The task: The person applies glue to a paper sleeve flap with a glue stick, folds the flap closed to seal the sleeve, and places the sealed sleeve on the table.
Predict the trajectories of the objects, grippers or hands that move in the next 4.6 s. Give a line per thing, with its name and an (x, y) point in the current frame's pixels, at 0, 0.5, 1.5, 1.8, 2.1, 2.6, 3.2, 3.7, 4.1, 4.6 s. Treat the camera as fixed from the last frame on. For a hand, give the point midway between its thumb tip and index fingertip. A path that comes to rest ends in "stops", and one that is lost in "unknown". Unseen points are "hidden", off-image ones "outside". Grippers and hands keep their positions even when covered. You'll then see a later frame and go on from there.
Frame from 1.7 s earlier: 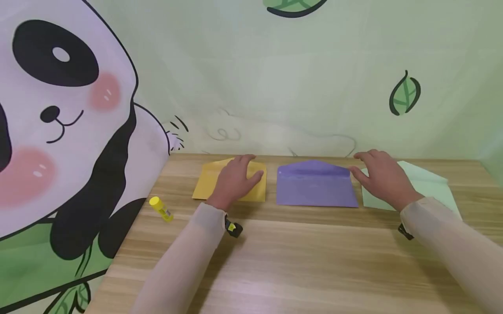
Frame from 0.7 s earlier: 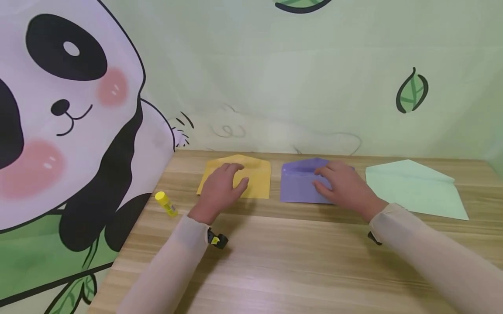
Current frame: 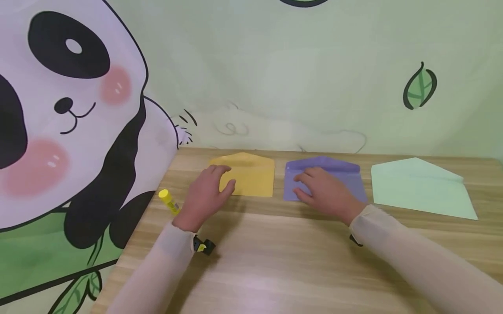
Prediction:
yellow glue stick: (171, 203) (171, 203) (171, 203) (173, 205) (175, 205) (187, 202) (215, 204) (251, 213) (278, 221) (293, 223)
yellow glue stick cap: (165, 195) (165, 195) (165, 195) (166, 195) (167, 196) (177, 197) (201, 201) (238, 210) (264, 219) (275, 220)
left hand: (231, 174) (209, 177) (175, 186) (175, 191) (177, 192) (187, 194) (212, 199) (245, 209) (269, 218) (277, 218)
right hand: (289, 184) (280, 190) (277, 201) (277, 203) (276, 205) (276, 205) (279, 207) (278, 211) (280, 215) (287, 218)

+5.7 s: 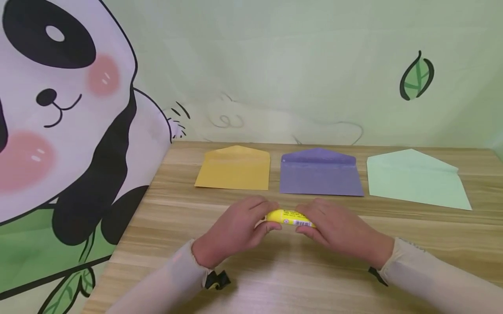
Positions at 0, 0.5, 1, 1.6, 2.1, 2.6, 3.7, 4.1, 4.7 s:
yellow glue stick: (294, 218) (294, 218) (295, 220) (296, 217) (296, 218) (294, 217) (299, 220) (307, 216) (327, 210)
yellow glue stick cap: (274, 216) (274, 217) (274, 217) (276, 216) (277, 217) (275, 216) (274, 216) (262, 207) (218, 196)
left hand: (275, 213) (275, 214) (275, 214) (279, 211) (278, 212) (276, 212) (275, 213) (264, 206) (223, 191)
right hand: (289, 216) (290, 216) (292, 217) (291, 215) (292, 215) (292, 216) (295, 217) (303, 214) (320, 209)

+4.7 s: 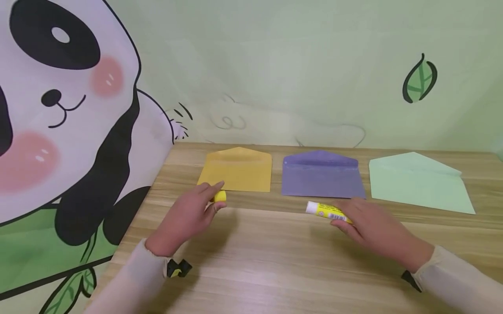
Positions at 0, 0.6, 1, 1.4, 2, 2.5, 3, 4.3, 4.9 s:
yellow glue stick: (329, 212) (344, 205) (347, 205) (348, 205) (346, 204) (346, 203) (345, 195) (317, 193) (313, 194)
yellow glue stick cap: (220, 197) (184, 187) (173, 192) (169, 199) (169, 203) stops
left hand: (225, 192) (189, 180) (180, 187) (175, 194) (175, 199) (179, 192) (209, 183) (302, 193) (300, 191)
right hand: (322, 211) (335, 207) (337, 205) (338, 205) (337, 205) (338, 202) (335, 195) (311, 195) (312, 195)

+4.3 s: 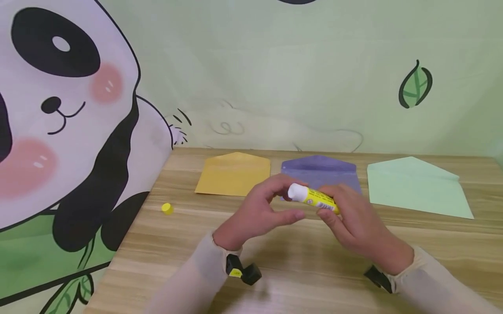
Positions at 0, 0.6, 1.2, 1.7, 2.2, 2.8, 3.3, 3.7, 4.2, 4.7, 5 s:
yellow glue stick: (314, 198) (310, 199) (310, 201) (310, 205) (306, 204) (307, 212) (309, 207) (311, 211) (313, 213) (314, 214) (321, 208)
left hand: (299, 198) (297, 196) (298, 199) (298, 201) (294, 201) (295, 208) (296, 206) (298, 209) stops
right hand: (309, 199) (310, 200) (315, 204) (316, 205) (311, 205) (316, 209) (317, 205) (318, 206) (315, 205) (318, 211) (324, 209)

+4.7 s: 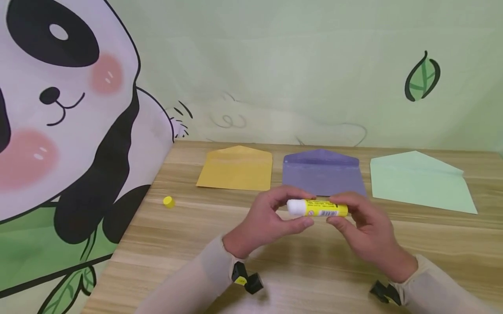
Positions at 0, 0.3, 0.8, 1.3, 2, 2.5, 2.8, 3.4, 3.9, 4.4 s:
yellow glue stick: (317, 208) (325, 202) (336, 196) (348, 195) (348, 194) (351, 195) (352, 196) stops
left hand: (305, 206) (303, 206) (288, 201) (272, 197) (262, 195) (248, 185) (237, 178) (221, 173) (219, 173) (220, 179)
right hand: (321, 206) (328, 204) (335, 194) (348, 188) (346, 193) (349, 192) (350, 193) (351, 195) stops

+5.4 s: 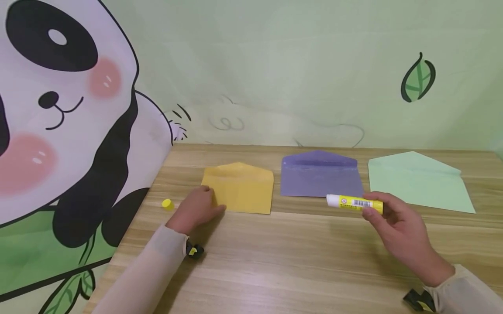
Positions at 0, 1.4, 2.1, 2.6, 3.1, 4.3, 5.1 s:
yellow paper envelope: (236, 189) (244, 214) (265, 216) (281, 221) (299, 229) (317, 233) (331, 236)
left hand: (217, 198) (225, 216) (244, 225) (250, 224) (268, 230) (279, 236) (291, 235)

